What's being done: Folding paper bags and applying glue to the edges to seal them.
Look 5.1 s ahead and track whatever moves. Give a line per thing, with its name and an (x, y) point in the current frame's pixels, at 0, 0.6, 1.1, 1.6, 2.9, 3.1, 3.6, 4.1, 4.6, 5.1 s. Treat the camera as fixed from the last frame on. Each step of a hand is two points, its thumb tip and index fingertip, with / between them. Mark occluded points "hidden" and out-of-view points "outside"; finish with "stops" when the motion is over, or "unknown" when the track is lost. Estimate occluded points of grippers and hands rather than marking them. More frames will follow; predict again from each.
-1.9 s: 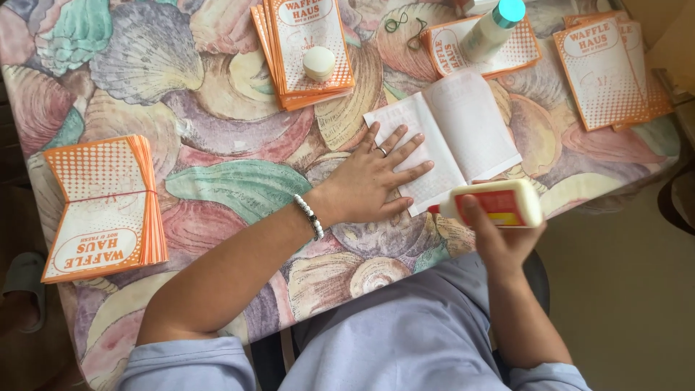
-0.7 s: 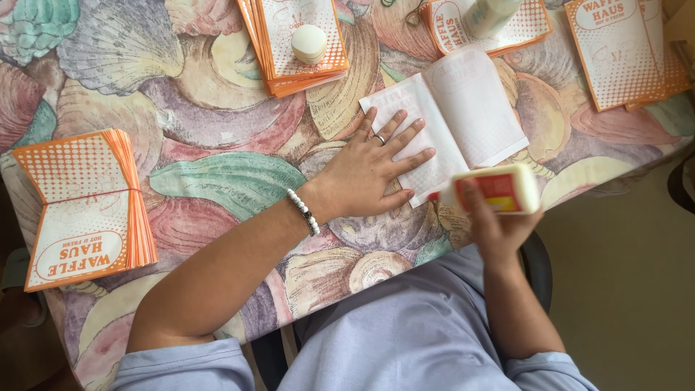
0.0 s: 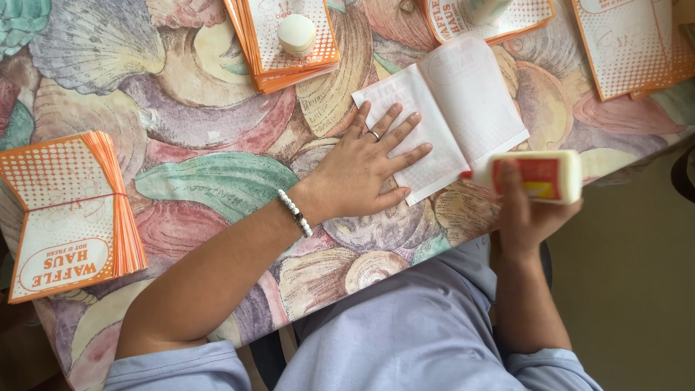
white glue bottle with red label: (528, 177) (526, 179) (613, 173) (597, 197) (488, 216) (505, 209) (542, 202) (559, 195) (571, 192) (589, 187)
orange and white paper bag sheet: (441, 117) (442, 117) (432, 127) (438, 133) (433, 134) stops
left hand: (411, 193)/(432, 146) (410, 193)/(431, 147) (423, 207)/(425, 163) (449, 190)/(463, 161) (398, 213)/(417, 186) stops
right hand: (510, 157)/(526, 170) (506, 162)/(518, 170) (607, 154)/(606, 167) (569, 182)/(576, 184) (459, 204)/(485, 195) (488, 192)/(501, 191) (527, 183)/(537, 192) (545, 174)/(549, 189) (556, 173)/(557, 195) (574, 167)/(575, 184)

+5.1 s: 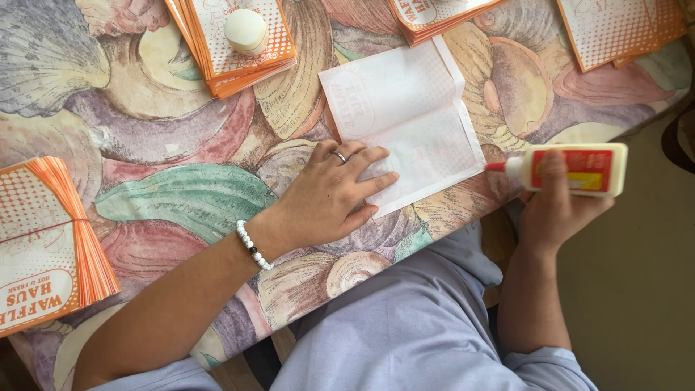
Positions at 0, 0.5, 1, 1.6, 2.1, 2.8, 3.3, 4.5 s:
white glue bottle with red label: (567, 171) (578, 105) (590, 101) stops
orange and white paper bag sheet: (402, 123) (403, 134) (404, 129) (438, 177) (443, 174) (455, 156) (442, 157) (431, 141)
left hand: (374, 207)/(392, 178) (384, 211)/(383, 192) (375, 187)/(380, 186) (377, 126)/(365, 117) (423, 158)/(428, 152) (424, 142)/(424, 110) (417, 142)/(417, 126) (375, 99)/(372, 92)
right hand: (555, 147)/(557, 165) (568, 94)/(660, 75) (444, 113)/(471, 39) (473, 158)/(465, 156) (546, 130)/(532, 35) (471, 129)/(550, 59) (427, 146)/(445, 125) (496, 139)/(541, 87)

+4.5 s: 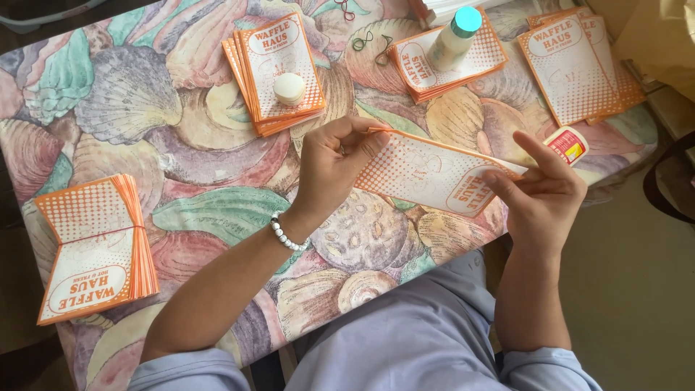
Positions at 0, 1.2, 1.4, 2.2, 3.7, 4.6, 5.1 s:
orange and white paper bag sheet: (431, 173) (409, 162) (410, 154) (384, 146) (562, 57) hidden hidden
stack of orange and white paper bags: (574, 68) (574, 68) (574, 68) (574, 68) (558, 61) (622, 54) (616, 69)
left hand: (387, 137)/(384, 133) (373, 128)/(381, 138) (364, 121)/(368, 125) (335, 100)/(339, 99) (573, 63)/(541, 58) (573, 71)/(590, 21) (574, 80)/(573, 59)
right hand: (485, 174)/(519, 135) (421, 147)/(422, 151) (488, 162)/(495, 161) (473, 149)/(471, 145) (613, 43)/(598, 60) (593, 92)/(618, 59) (589, 118)/(605, 77)

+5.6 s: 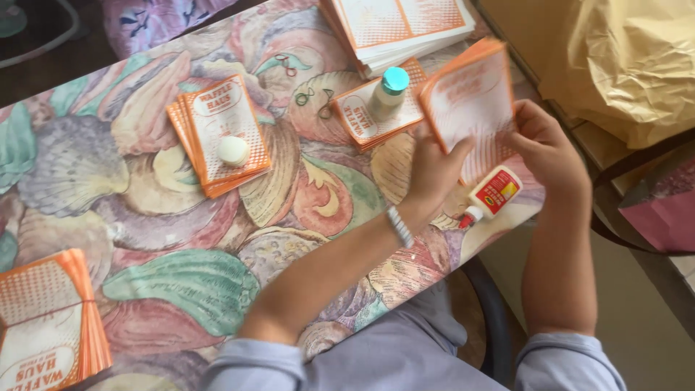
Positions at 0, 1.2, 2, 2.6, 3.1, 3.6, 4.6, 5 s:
stack of orange and white paper bags: (470, 109) (409, 181) (398, 181) (401, 182) (405, 182) stops
left hand: (476, 137)/(462, 123) (376, 214)/(379, 182) (377, 211)/(380, 184) (404, 205)/(404, 165) (402, 206)/(403, 164) (405, 207)/(395, 180) (405, 208)/(396, 183) (405, 209)/(399, 177)
right hand: (497, 139)/(496, 120) (449, 220)/(414, 141) (403, 185)/(411, 148) (404, 189)/(410, 151) (443, 208)/(422, 174) (447, 217)/(427, 167) (432, 172)/(427, 147) (427, 173)/(429, 150)

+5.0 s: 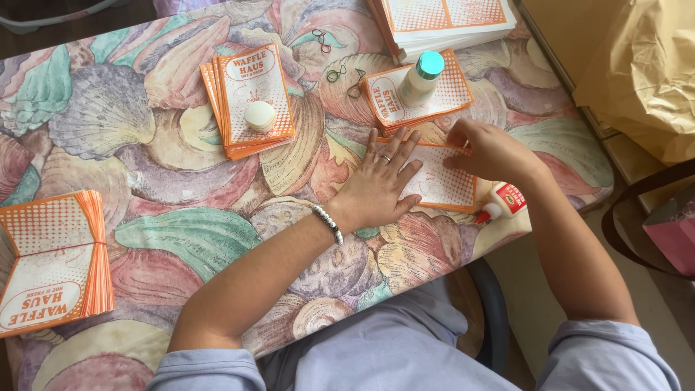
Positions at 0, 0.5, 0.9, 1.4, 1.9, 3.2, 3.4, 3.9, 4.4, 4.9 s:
stack of orange and white paper bags: (429, 175) (422, 165) (427, 150) (421, 141) (538, 63) (428, 90) (429, 91) (415, 89) stops
left hand: (422, 198)/(419, 166) (425, 177)/(379, 107) (400, 160)/(394, 141) (393, 142)/(387, 136) (435, 88)/(407, 38) (443, 92)/(419, 73) (442, 93)/(418, 72) (412, 123)/(397, 86) (219, 146)/(232, 133) (232, 147)/(241, 134)
right hand: (447, 167)/(452, 144) (449, 157)/(464, 153) (450, 159)/(490, 99) (456, 155)/(456, 139) (576, 83)/(584, 72) (461, 92)/(462, 78) (455, 91)/(464, 78) outside (242, 147)/(247, 138) (247, 148)/(255, 139)

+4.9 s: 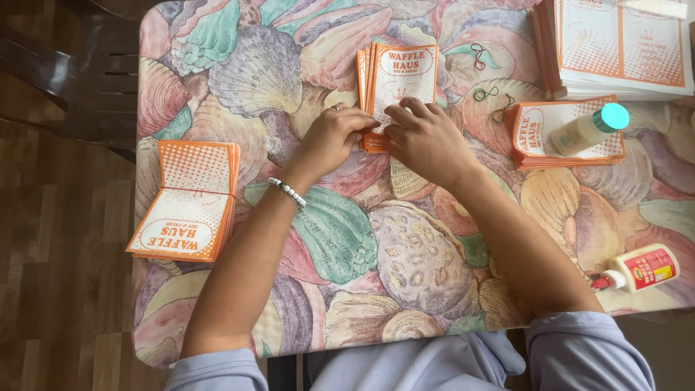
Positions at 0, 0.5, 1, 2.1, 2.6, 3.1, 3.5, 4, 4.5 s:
fanned bunch of orange and white paper bags: (402, 91) (400, 91) (402, 66) (477, 163) (492, 178) (509, 180) (503, 179) (486, 184) (514, 187)
orange and white paper bag: hidden hidden hidden hidden (435, 184) (425, 219) (412, 243) stops
orange and white paper bag: hidden hidden hidden hidden hidden (456, 187) (443, 202) (428, 237) (428, 237)
orange and white paper bag: hidden hidden hidden hidden hidden hidden hidden (438, 189) (447, 202)
left hand: (363, 138)/(376, 128) (376, 135)/(380, 121) (377, 73)/(374, 80) (427, 176)/(430, 162) (438, 180)/(425, 184) (418, 199)/(416, 159) (428, 189)/(418, 156) (438, 187)/(434, 170) (425, 189)/(426, 184)
right hand: (381, 145)/(391, 137) (386, 130)/(393, 128) (396, 147)/(398, 138) (476, 179)/(486, 162) (479, 184)/(490, 171) (518, 186)/(515, 166) (509, 184)/(507, 163) (485, 190)/(488, 171) (509, 195)/(519, 179)

